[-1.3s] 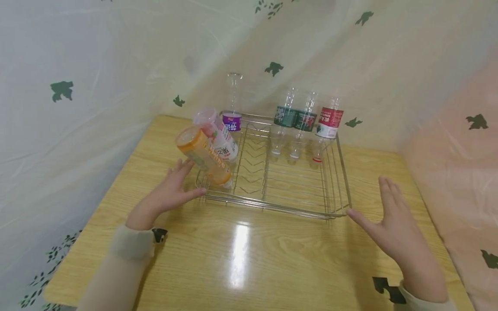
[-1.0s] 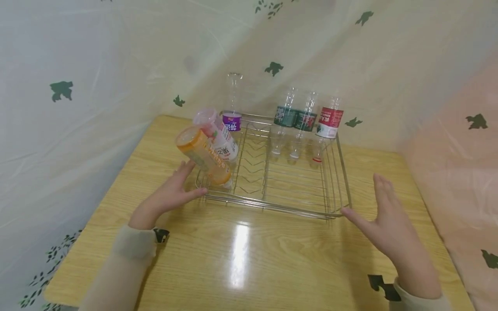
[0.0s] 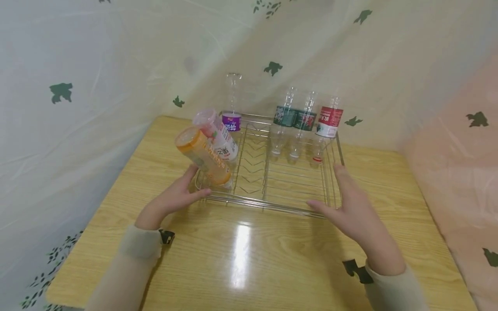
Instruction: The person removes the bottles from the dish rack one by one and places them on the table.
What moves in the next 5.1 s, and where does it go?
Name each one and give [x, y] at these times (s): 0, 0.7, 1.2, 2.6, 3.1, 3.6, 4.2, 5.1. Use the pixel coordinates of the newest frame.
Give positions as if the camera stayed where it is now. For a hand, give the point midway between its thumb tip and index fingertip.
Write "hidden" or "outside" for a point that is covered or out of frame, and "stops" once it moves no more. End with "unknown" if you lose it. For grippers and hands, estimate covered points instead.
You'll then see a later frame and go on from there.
orange-labeled plastic bottle: [205, 158] [205, 158] [205, 158] [205, 158] [205, 158] [205, 157] [206, 156] [213, 147]
right hand: [323, 181] [283, 173] [266, 169] [224, 168] [218, 167] [214, 171] [211, 168] [218, 161]

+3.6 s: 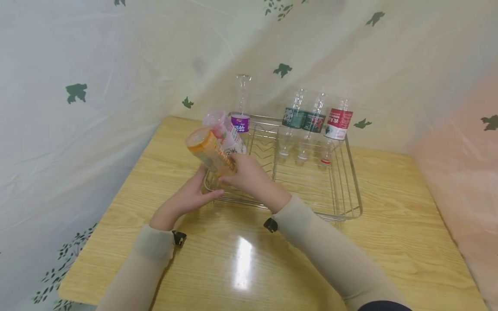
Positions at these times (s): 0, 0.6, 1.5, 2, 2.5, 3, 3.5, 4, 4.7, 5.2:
orange-labeled plastic bottle: [215, 157] [215, 157] [222, 148] [239, 135] [264, 131] [287, 137] [297, 146] [300, 154] [298, 163] [296, 167]
right hand: [223, 171] [220, 168] [227, 162] [241, 153] [264, 148] [285, 153] [300, 162] [308, 168] [308, 175] [308, 177]

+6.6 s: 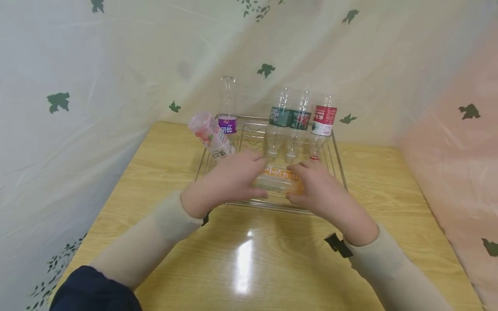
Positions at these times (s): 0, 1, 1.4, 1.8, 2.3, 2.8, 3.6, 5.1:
orange-labeled plastic bottle: [279, 179] [280, 182] [279, 181] [271, 178] [262, 171] [252, 165] [236, 153] [181, 134]
left hand: [269, 179] [266, 186] [262, 186] [256, 183] [247, 177] [240, 170] [228, 161] [180, 147]
right hand: [288, 182] [283, 185] [283, 177] [289, 174] [303, 175] [318, 181] [336, 189] [337, 190]

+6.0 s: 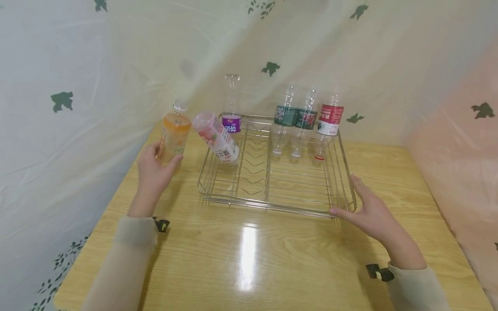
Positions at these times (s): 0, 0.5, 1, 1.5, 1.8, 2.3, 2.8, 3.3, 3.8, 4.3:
orange-labeled plastic bottle: [174, 137] [170, 141] [171, 145] stops
left hand: [173, 150] [174, 150] [175, 152] [177, 155] [175, 154] [167, 145] [162, 136] [164, 129] [177, 129] [197, 135]

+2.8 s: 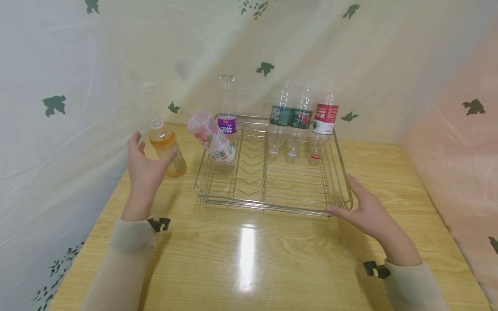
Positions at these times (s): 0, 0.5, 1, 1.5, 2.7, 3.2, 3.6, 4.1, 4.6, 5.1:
left hand: [157, 139] [159, 131] [172, 131] [192, 136] [214, 141] [217, 140] stops

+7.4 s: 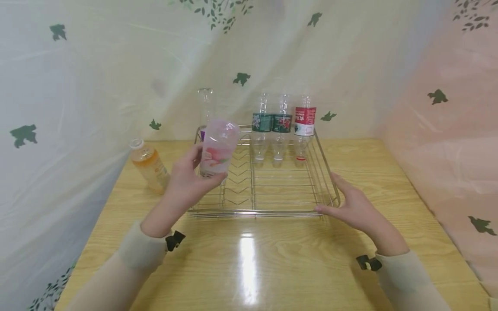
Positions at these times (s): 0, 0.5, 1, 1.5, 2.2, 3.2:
pink peach-labeled plastic bottle: [217, 154] [227, 158] [237, 164] [244, 166] [248, 169] [254, 174]
left hand: [220, 161] [225, 165] [233, 167] [236, 171] [240, 172] [246, 176]

